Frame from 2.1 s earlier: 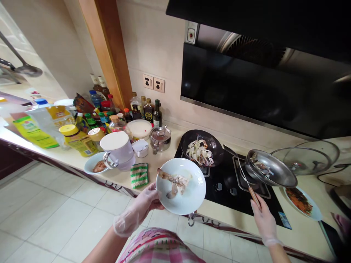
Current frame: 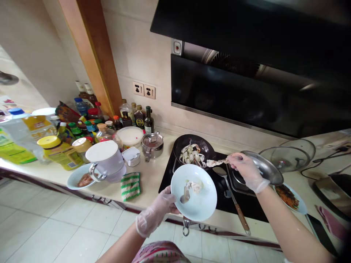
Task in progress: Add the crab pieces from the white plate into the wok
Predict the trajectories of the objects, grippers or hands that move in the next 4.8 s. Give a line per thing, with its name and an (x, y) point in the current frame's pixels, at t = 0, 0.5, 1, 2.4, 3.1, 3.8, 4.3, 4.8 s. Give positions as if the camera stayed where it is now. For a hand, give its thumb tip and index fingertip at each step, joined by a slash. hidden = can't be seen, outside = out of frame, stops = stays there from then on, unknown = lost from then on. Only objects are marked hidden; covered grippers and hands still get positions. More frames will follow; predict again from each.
white plate: (194, 192) (175, 196) (183, 191) (191, 196) (164, 198) (133, 200) outside outside
long crab piece: (217, 162) (204, 151) (209, 154) stops
curved crab piece: (186, 192) (171, 198) (177, 192) (211, 173) hidden hidden hidden hidden
left hand: (183, 196)/(183, 191) (165, 207)/(162, 201) (171, 202)/(169, 193) (179, 200)/(179, 193) unknown
right hand: (226, 156)/(227, 159) (207, 143)/(209, 142) (217, 181)/(214, 180) (221, 170)/(222, 171) unknown

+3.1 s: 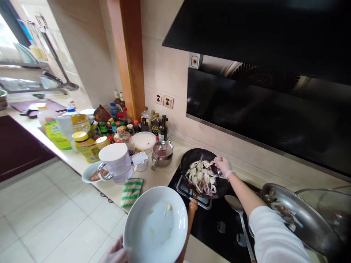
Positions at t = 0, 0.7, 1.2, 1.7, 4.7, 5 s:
white plate: (154, 224) (122, 215) outside outside (187, 180) (194, 170)
metal spatula with wooden handle: (245, 230) (245, 230) hidden hidden hidden (218, 197)

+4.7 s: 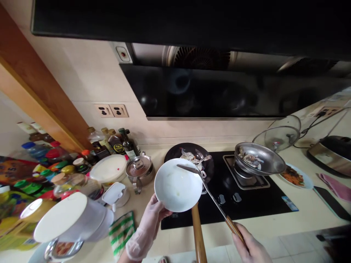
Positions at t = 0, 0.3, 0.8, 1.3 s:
white plate: (178, 185) (180, 170) (172, 168) (158, 189)
metal spatula with wooden handle: hidden (212, 180) (214, 172) (217, 170)
left hand: (170, 199)/(166, 193) (174, 181)/(171, 174) (166, 179)/(164, 173) (149, 208)/(144, 199)

